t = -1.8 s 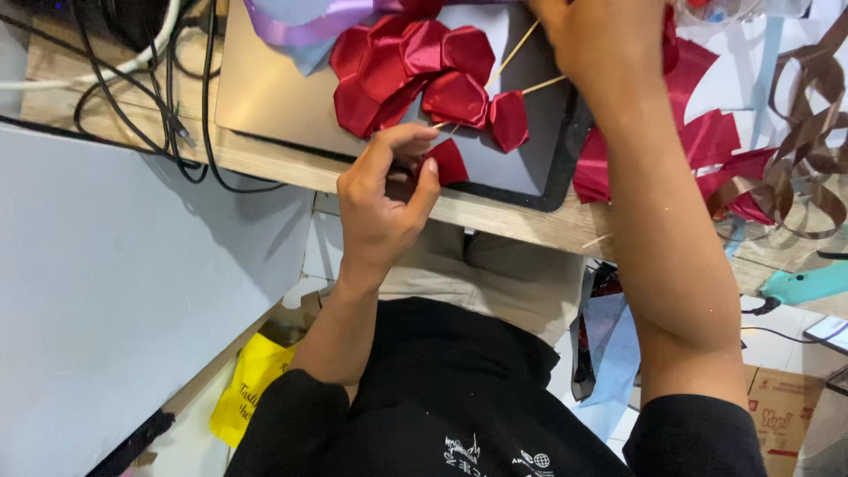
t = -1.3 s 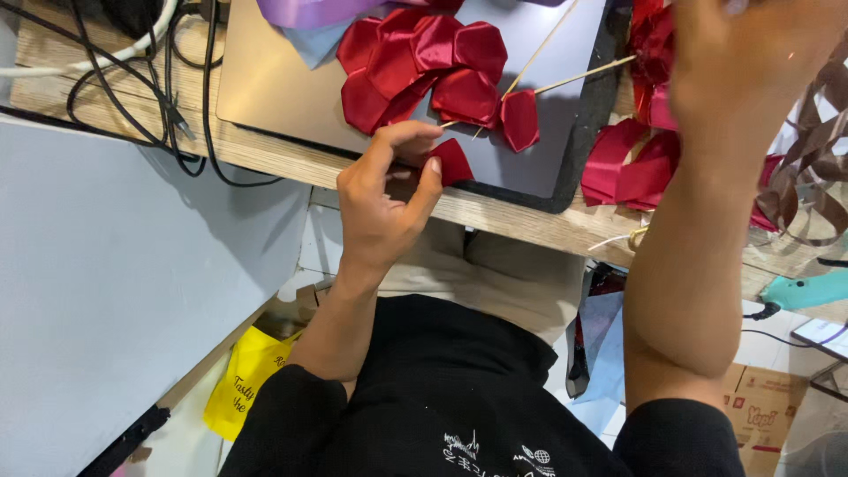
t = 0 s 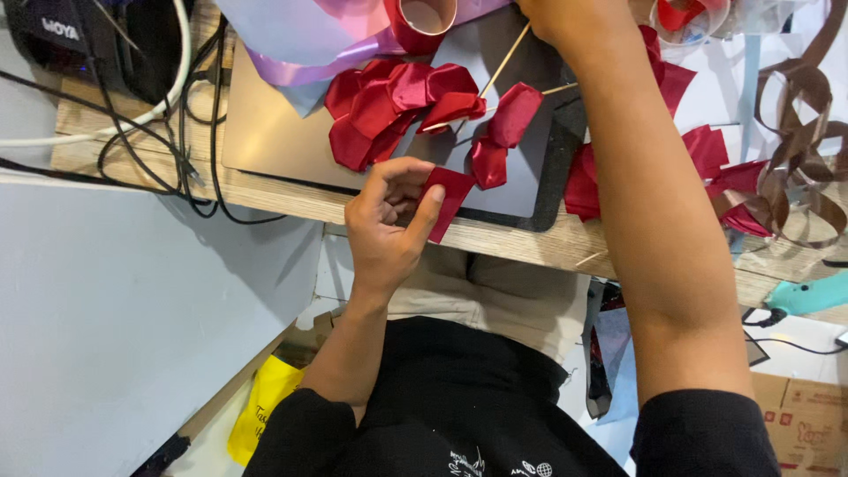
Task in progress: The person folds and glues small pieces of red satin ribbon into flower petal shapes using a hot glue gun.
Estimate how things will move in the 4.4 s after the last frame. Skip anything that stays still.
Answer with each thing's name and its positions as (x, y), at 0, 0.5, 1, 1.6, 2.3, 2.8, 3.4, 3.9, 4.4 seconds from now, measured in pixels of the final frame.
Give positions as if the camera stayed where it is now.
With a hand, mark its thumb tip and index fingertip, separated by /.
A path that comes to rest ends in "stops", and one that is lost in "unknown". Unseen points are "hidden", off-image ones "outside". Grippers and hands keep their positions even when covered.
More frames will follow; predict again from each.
red satin ribbon piece: (448, 201) (446, 203) (452, 212) (550, 267) (545, 254) (516, 247) stops
teal hot glue gun: (814, 295) (814, 295) (814, 295) (814, 295) outside (639, 291) (633, 282) stops
left hand: (443, 188)/(429, 166) (439, 189)/(427, 168) (442, 202)/(432, 180) (539, 255)/(548, 252) (540, 239)/(552, 227) (510, 238)/(517, 217) (503, 241)/(511, 220) stops

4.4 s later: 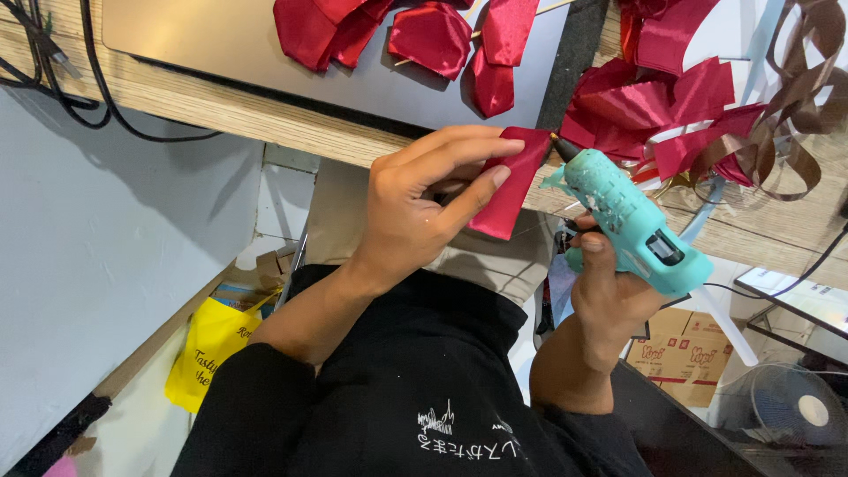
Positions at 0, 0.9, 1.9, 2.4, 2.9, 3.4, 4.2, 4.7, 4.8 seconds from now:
red satin ribbon piece: (510, 183) (511, 184) (496, 129) (499, 131) (506, 134) (498, 144) (529, 173) (519, 179) (518, 177)
teal hot glue gun: (628, 223) (628, 222) (602, 252) (602, 248) (680, 248) outside (789, 228) stops
left hand: (502, 172)/(514, 147) (503, 171)/(517, 146) (490, 155)/(484, 102) (492, 157)/(485, 104) (500, 159)/(493, 107) (492, 161)/(480, 109) (518, 167)/(527, 135) stops
right hand: (596, 223)/(601, 226) (593, 223)/(610, 225) (568, 264)/(575, 245) (568, 254)/(575, 248) (652, 256)/(670, 234) (831, 240)/(835, 218) (636, 209)/(645, 197) (538, 162)/(563, 148) (537, 164)/(566, 147)

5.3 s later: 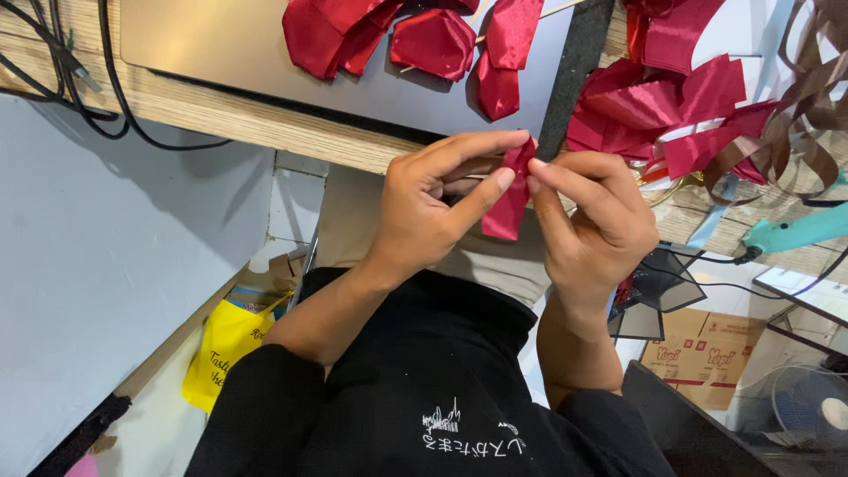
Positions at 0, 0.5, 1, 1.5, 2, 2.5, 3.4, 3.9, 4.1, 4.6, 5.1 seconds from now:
red satin ribbon piece: (511, 189) (502, 205) (495, 207) (513, 193) (526, 165) (541, 163) (567, 162) (557, 161) (560, 157) (547, 179) (522, 187)
left hand: (516, 172)/(523, 137) (516, 174)/(516, 147) (522, 173)/(512, 134) (521, 180)/(505, 133) (511, 177)/(502, 144) (516, 185)/(508, 143) (518, 211)/(483, 145) (507, 186)/(467, 138) (514, 183)/(472, 137) (506, 193)/(477, 156) (483, 177)/(455, 128)
right hand: (527, 171)/(541, 162) (524, 182)/(524, 178) (514, 186)/(526, 181) (528, 167)/(534, 175) (550, 193)/(560, 200) (522, 197)/(531, 190) (537, 184)/(546, 183) (526, 177)/(584, 184) (531, 162)/(611, 150) (557, 196)/(589, 140) (561, 207)/(563, 182)

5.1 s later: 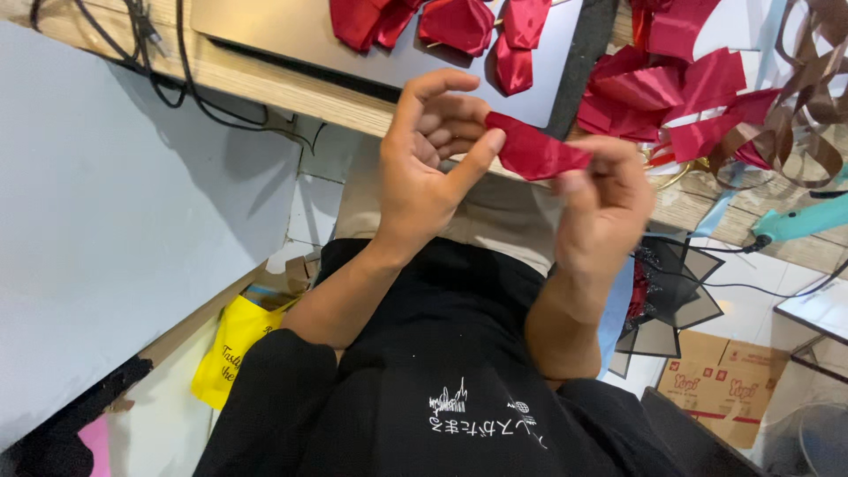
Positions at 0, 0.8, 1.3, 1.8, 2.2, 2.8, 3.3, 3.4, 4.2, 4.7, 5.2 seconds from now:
red satin ribbon piece: (535, 150) (531, 196) (536, 208) (539, 191) (550, 184) (559, 191) (540, 166) (530, 166) (520, 168) stops
teal hot glue gun: (806, 219) (806, 219) (806, 219) (806, 219) (806, 219) outside outside (749, 235) (620, 222) (609, 219) (603, 218)
left hand: (499, 137)/(475, 89) (536, 174)/(524, 96) (556, 189)/(560, 100) (543, 179)/(536, 114) (547, 173)/(541, 120) (552, 167)/(560, 164) (529, 147)/(536, 136) (521, 144)/(530, 131) (513, 146)/(517, 131) stops
right hand: (571, 169)/(574, 153) (599, 169)/(578, 193) (561, 163)/(565, 167) (578, 163)/(574, 150) (565, 163)/(564, 170) outside (807, 247)/(791, 223) (709, 262)/(694, 221) (576, 232)/(571, 223) (558, 225)/(561, 222) (553, 218)/(563, 216)

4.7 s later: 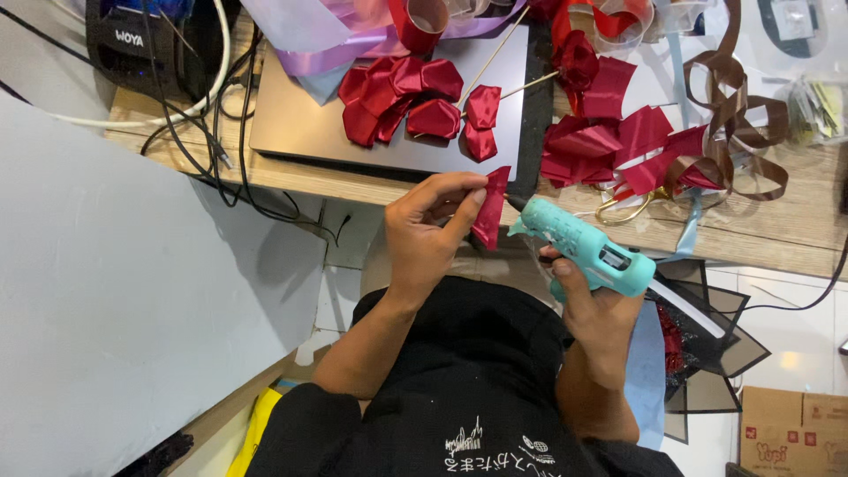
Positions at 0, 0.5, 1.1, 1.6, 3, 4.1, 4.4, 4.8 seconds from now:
red satin ribbon piece: (492, 208) (492, 212) (487, 208) (478, 186) (516, 214) (513, 228) (509, 231) (495, 220)
teal hot glue gun: (586, 246) (578, 246) (579, 247) (575, 246) (809, 214) (749, 214) stops
left hand: (483, 191)/(484, 181) (483, 194)/(484, 184) (476, 195)/(474, 175) (474, 193)/(460, 159) (503, 207)/(508, 188) (522, 216)/(517, 194) (521, 221)/(518, 197) (517, 213)/(513, 190)
right hand: (544, 259)/(547, 257) (540, 254)/(548, 252) (545, 257)/(552, 254) (543, 260)/(550, 255) (772, 214)/(783, 208) (526, 218)/(532, 204) (529, 213)/(534, 209) (520, 214)/(529, 210)

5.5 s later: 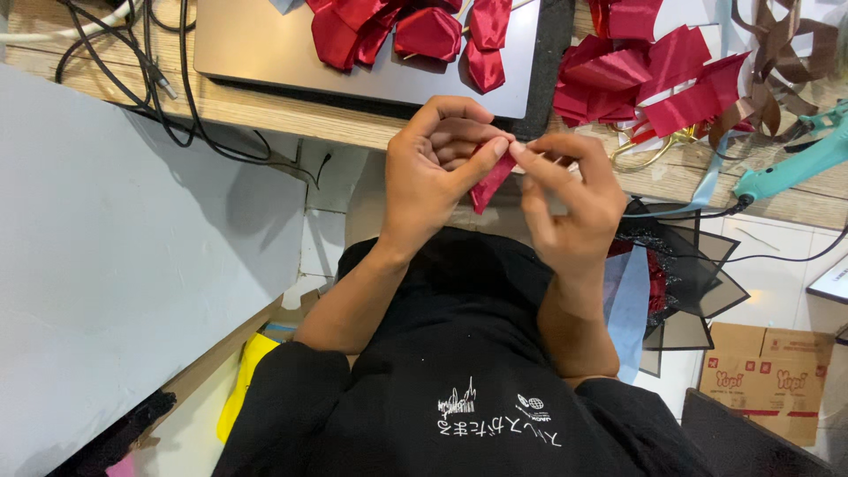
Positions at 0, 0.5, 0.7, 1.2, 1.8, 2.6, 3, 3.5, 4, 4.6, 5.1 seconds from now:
red satin ribbon piece: (492, 176) (498, 189) (506, 192) (479, 159) (527, 148) (529, 167) (533, 184) (535, 154) (529, 163) (536, 164) (540, 171)
left hand: (506, 140)/(489, 115) (522, 155)/(504, 123) (526, 160)/(506, 114) (475, 125)/(453, 111) (513, 169)/(491, 114) (524, 192)/(507, 130) (527, 221)/(519, 136) (532, 185)/(514, 124) (534, 175)/(534, 144) (514, 171)/(515, 128) (530, 180)/(503, 126)
right hand: (533, 162)/(516, 144) (527, 157)/(524, 159) (529, 159)/(524, 163) (512, 190)/(516, 194) (524, 185)/(523, 191) (528, 186)/(546, 190) (527, 201)/(556, 196) (545, 175)/(548, 169) (546, 168)/(543, 169) (567, 167)/(567, 170) (570, 170)/(567, 164)

